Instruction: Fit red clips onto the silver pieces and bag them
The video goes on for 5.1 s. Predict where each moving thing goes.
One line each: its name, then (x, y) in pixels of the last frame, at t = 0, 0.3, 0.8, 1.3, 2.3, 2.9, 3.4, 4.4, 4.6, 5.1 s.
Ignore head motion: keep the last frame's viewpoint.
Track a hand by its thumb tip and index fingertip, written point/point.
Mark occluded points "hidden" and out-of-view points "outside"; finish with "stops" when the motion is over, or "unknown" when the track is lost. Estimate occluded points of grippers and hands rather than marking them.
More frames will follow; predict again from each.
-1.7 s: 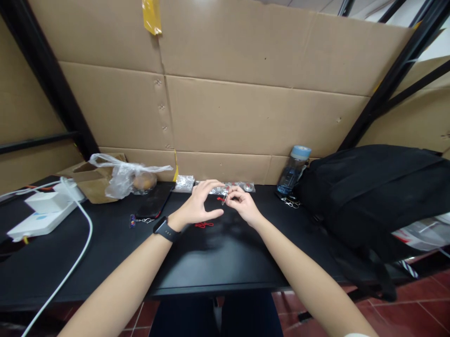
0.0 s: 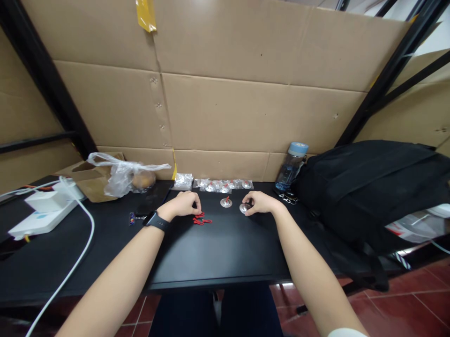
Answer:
round silver piece: (243, 207) (243, 207) (241, 204) (232, 199) (221, 195) (222, 192) (218, 206) (220, 217) stops
red clip: (200, 215) (199, 210) (202, 208) (208, 201) (217, 195) (219, 194) (222, 204) (223, 214) stops
small clear plastic bag: hidden hidden hidden hidden hidden hidden hidden (183, 182) (183, 182) (206, 192)
left hand: (200, 211)/(199, 213) (199, 207)/(199, 207) (201, 207)/(201, 203) (207, 200)/(206, 203) (218, 194)/(218, 195) (219, 195)/(219, 195) (222, 213)/(222, 205) (177, 184)/(179, 186) (177, 178)/(179, 180) (211, 198)/(213, 200)
right hand: (247, 216)/(243, 204) (246, 214)/(243, 205) (243, 211)/(240, 202) (235, 207)/(230, 195) (220, 204)/(223, 193) (222, 198)/(222, 200) (225, 202)/(225, 204) (228, 204)/(227, 203) (229, 202)/(228, 199) (230, 202)/(222, 201)

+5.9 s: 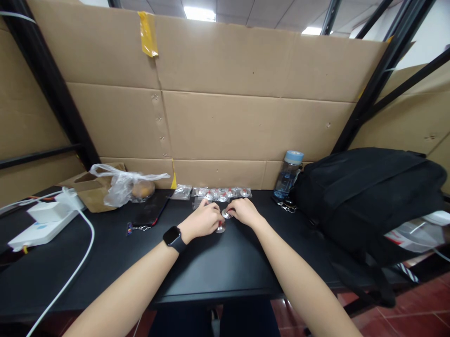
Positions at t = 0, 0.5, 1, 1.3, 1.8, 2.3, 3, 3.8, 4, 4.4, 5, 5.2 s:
round silver piece: (226, 213) (226, 214) (224, 209) (226, 199) (219, 201) (218, 202) (231, 204) (227, 210) (227, 213) (223, 212) hidden hidden
round silver piece: (220, 228) (218, 226) (215, 208) (213, 200) (216, 202) (217, 202) (229, 204) (227, 211) (227, 213) (222, 213) hidden hidden
red clip: (222, 225) (219, 222) (213, 205) (210, 197) hidden hidden hidden hidden hidden hidden hidden hidden
small clear plastic bag: (201, 203) (201, 203) hidden hidden hidden hidden (215, 210) (217, 209) (217, 209) (218, 210) (220, 213) (221, 212)
left hand: (221, 222)/(224, 226) (223, 220)/(219, 225) (215, 204)/(214, 208) (212, 198)/(213, 199) (214, 199)/(215, 199) (215, 199)/(215, 200) (210, 220)/(214, 218) (213, 223)/(222, 221) (213, 223)/(222, 221) (212, 225)/(222, 222) (211, 229)/(221, 227) (207, 221)/(219, 221)
right hand: (229, 212)/(226, 213) (230, 210)/(229, 213) (228, 206)/(227, 208) (226, 197)/(227, 198) (221, 200)/(223, 201) (218, 209)/(218, 193) (229, 213)/(228, 200) (227, 219)/(227, 212) (228, 219)/(226, 214) (225, 219)/(224, 215) (222, 209)/(223, 203) (221, 212)/(221, 202)

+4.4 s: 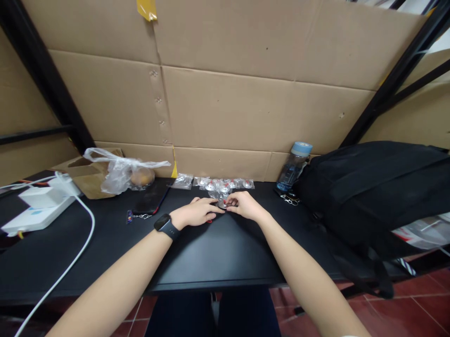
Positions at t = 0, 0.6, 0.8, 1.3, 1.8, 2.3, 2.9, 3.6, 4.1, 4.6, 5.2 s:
small clear plastic bag: (220, 200) (223, 204) (224, 203) (221, 198) (219, 199) (217, 201) (220, 196) (221, 194) (220, 195) (224, 194) (246, 188)
left hand: (214, 215)/(224, 213) (213, 219)/(224, 218) (210, 211)/(221, 212) (214, 200)/(214, 201) (211, 201)/(211, 193) (208, 203)/(215, 200) (212, 197)/(211, 200) (215, 196)/(211, 201) (214, 196)/(211, 199) (216, 198)/(215, 201) (204, 208)/(203, 210)
right hand: (227, 209)/(226, 205) (224, 200)/(226, 193) (223, 203)/(224, 193) (228, 200)/(228, 201) (229, 200)/(229, 204) (227, 204)/(217, 198) (224, 197)/(225, 197) (226, 198)/(227, 194) (225, 197)/(227, 195) (228, 194)/(230, 194) (245, 189)/(246, 190)

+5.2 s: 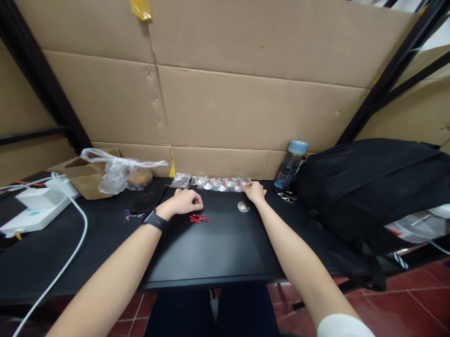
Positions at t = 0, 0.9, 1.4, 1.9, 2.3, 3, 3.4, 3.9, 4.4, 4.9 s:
round silver piece: (243, 206) (241, 202) (217, 194) (217, 192) (217, 191) (217, 199) (218, 201) (224, 203) stops
red clip: (196, 216) (206, 201) (212, 192) (214, 194) (215, 193) (221, 199) (222, 200) (226, 200) stops
round silver piece: hidden hidden hidden hidden hidden hidden hidden (241, 204) (234, 193) (218, 192)
red clip: hidden (204, 220) (204, 220) (204, 220) (204, 220) (204, 220) (204, 220) (209, 212) (211, 197) (215, 192)
left hand: (202, 206)/(201, 209) (204, 201)/(204, 203) (213, 194)/(213, 194) (214, 194)/(216, 195) (214, 193)/(217, 194) (215, 197)/(222, 192) (213, 201)/(215, 199) (208, 209)/(208, 211) (211, 199)/(213, 196) (215, 191)/(216, 193)
right hand: (243, 188)/(244, 188) (243, 208)/(238, 198) (218, 202)/(218, 187) (216, 201)/(219, 188) (219, 196)/(220, 195) (222, 200)/(221, 200) (224, 199)/(223, 200) (244, 212)/(241, 202) (237, 201)/(233, 190) (219, 201)/(218, 186)

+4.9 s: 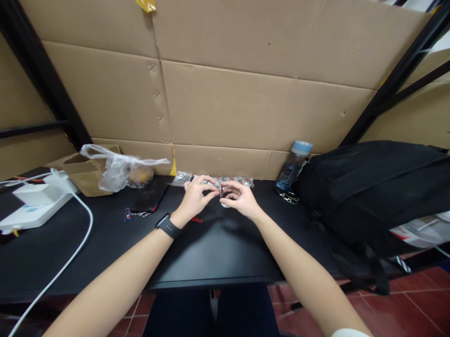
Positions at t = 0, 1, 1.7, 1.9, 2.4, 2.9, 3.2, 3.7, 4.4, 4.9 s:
round silver piece: (226, 204) (226, 204) (226, 204) (226, 204) (226, 204) (226, 204) (226, 204) (226, 204) (228, 188) (222, 192)
red clip: (228, 200) (228, 200) (228, 200) (228, 200) (228, 200) (228, 200) (228, 200) (227, 200) (231, 186) (229, 191)
round silver piece: (221, 191) (218, 192) (217, 206) (212, 207) (211, 206) (211, 206) (211, 206) (214, 207) (214, 188) (219, 192)
red clip: (218, 192) (215, 192) (219, 202) (214, 202) (213, 203) (213, 203) (213, 203) (215, 204) (211, 186) hidden
small clear plastic bag: hidden hidden hidden hidden (182, 179) (193, 176) (209, 187) hidden hidden hidden
left hand: (218, 191)/(219, 192) (216, 190)/(216, 192) (220, 205)/(219, 204) (216, 204)/(216, 205) (177, 184)/(178, 184) (187, 175)/(188, 176) (207, 192)/(211, 194) (216, 205)/(216, 208) (213, 188)/(213, 190) (218, 190)/(219, 191)
right hand: (222, 201)/(221, 185) (221, 195)/(221, 192) (221, 198)/(221, 200) (225, 197)/(223, 195) (232, 196)/(229, 193) (231, 198)/(229, 193) (230, 201)/(225, 193) (229, 201)/(227, 203) (227, 190)/(227, 192) (224, 192)/(223, 184)

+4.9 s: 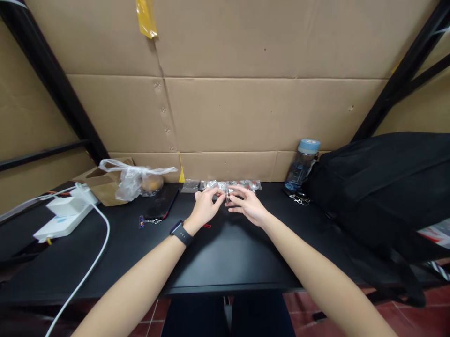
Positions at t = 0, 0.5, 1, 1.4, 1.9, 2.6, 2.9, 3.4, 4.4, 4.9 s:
round silver piece: (228, 197) (227, 197) (241, 191) (239, 197) (234, 205) hidden hidden hidden hidden hidden
round silver piece: (226, 197) (224, 197) (238, 190) (237, 197) (232, 204) hidden hidden hidden hidden hidden
small clear plastic bag: hidden hidden (216, 197) (225, 202) (224, 202) (228, 207) (227, 207) (228, 207) (226, 198) (227, 194)
left hand: (224, 195)/(225, 196) (224, 197)/(224, 198) (214, 201)/(213, 201) (226, 215)/(228, 210) (225, 219)/(231, 211) (222, 225)/(233, 219) (220, 225)/(231, 220) (218, 224)/(228, 223) (219, 201)/(217, 200) (218, 197)/(220, 186)
right hand: (230, 196)/(229, 188) (226, 206)/(226, 190) (234, 198)/(235, 184) (238, 204)/(238, 196) (235, 211)/(234, 205) (230, 206)/(228, 195) (229, 204)/(230, 195) (229, 203)/(231, 193) (235, 200)/(235, 200) (237, 198)/(238, 187)

